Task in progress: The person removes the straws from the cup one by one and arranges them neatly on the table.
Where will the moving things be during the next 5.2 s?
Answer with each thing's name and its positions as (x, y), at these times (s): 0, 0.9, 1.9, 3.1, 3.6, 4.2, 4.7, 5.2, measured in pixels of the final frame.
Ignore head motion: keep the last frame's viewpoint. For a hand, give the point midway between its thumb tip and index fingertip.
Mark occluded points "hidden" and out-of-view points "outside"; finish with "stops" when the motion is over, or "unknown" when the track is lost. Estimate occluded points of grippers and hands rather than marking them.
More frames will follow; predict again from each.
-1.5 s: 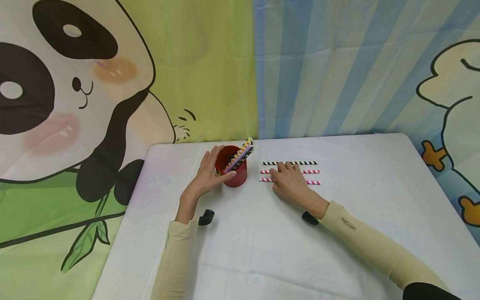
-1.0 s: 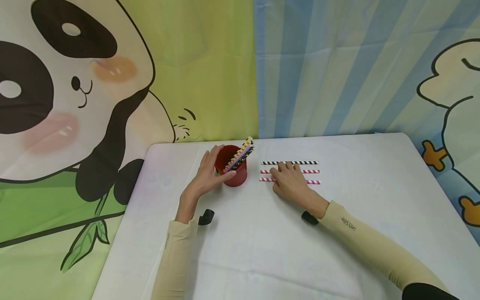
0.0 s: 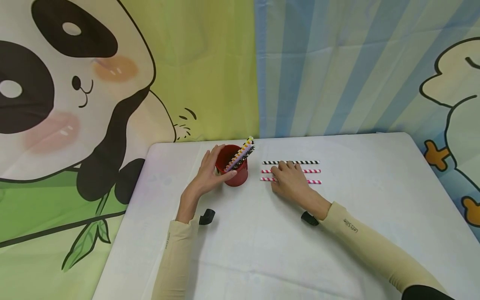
right hand: (274, 179) (254, 172) (243, 159) (241, 155) (239, 155) (240, 156) (241, 153) (246, 149)

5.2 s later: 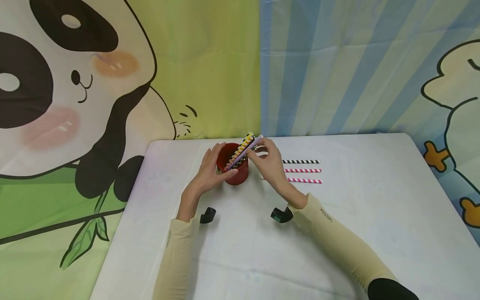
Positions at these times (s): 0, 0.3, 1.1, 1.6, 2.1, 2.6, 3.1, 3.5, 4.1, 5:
lavender paper straw: (245, 152) (249, 149) (261, 140) (269, 136) (282, 130) (298, 130) (292, 140) (291, 156) (291, 174) (292, 191)
right hand: (248, 148) (251, 145) (264, 137) (274, 133) (287, 127) (297, 123) (285, 136) (279, 153) (276, 173) (278, 190)

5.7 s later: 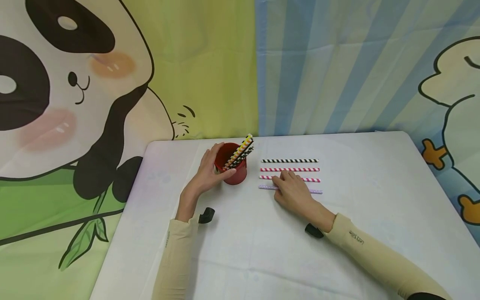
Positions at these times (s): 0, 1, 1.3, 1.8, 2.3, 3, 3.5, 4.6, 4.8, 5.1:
right hand: (277, 189) (276, 187) (274, 185) (271, 181) (260, 174) (246, 157) (240, 153) (239, 148) stops

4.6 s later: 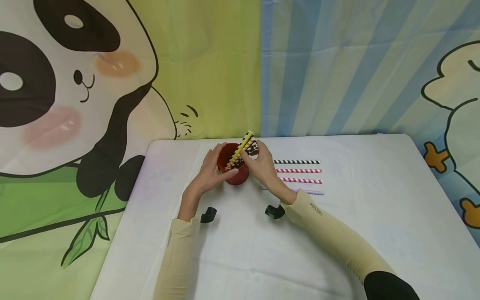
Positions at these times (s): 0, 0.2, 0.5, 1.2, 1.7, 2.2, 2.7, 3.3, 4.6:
orange and white striped straw: (240, 154) (240, 154) (240, 154) (243, 151) (246, 148) (254, 141) (262, 138) (275, 130) (291, 158)
right hand: (242, 149) (242, 148) (242, 148) (246, 144) (251, 143) (259, 137) (268, 132) (282, 126) (277, 156)

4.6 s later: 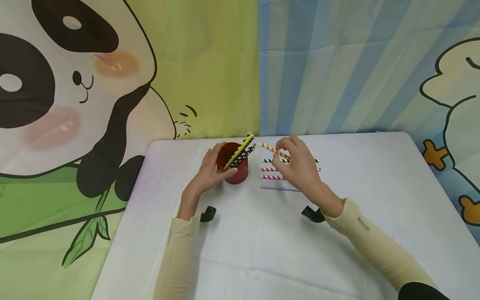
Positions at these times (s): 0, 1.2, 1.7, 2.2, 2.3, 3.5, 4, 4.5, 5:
orange and white striped straw: (289, 157) (291, 200) stops
right hand: (275, 155) (277, 199) (278, 202) (278, 201) (278, 201) (276, 201) (272, 196) (260, 179) (251, 161)

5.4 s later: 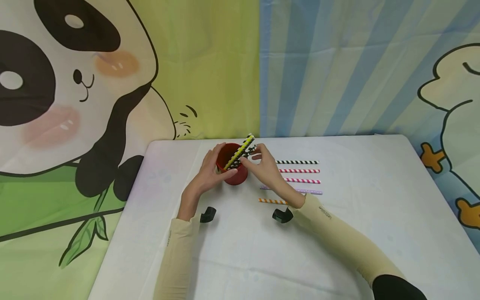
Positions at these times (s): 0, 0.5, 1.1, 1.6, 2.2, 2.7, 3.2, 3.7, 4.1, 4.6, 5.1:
yellow paper straw: (239, 152) (239, 152) (239, 152) (239, 152) (243, 148) (249, 141) (256, 135) (265, 126) (275, 123) (277, 142) (286, 162)
right hand: (244, 154) (241, 151) (240, 148) (241, 147) (246, 142) (252, 136) (259, 130) (268, 121) (278, 117) (273, 138) (273, 159)

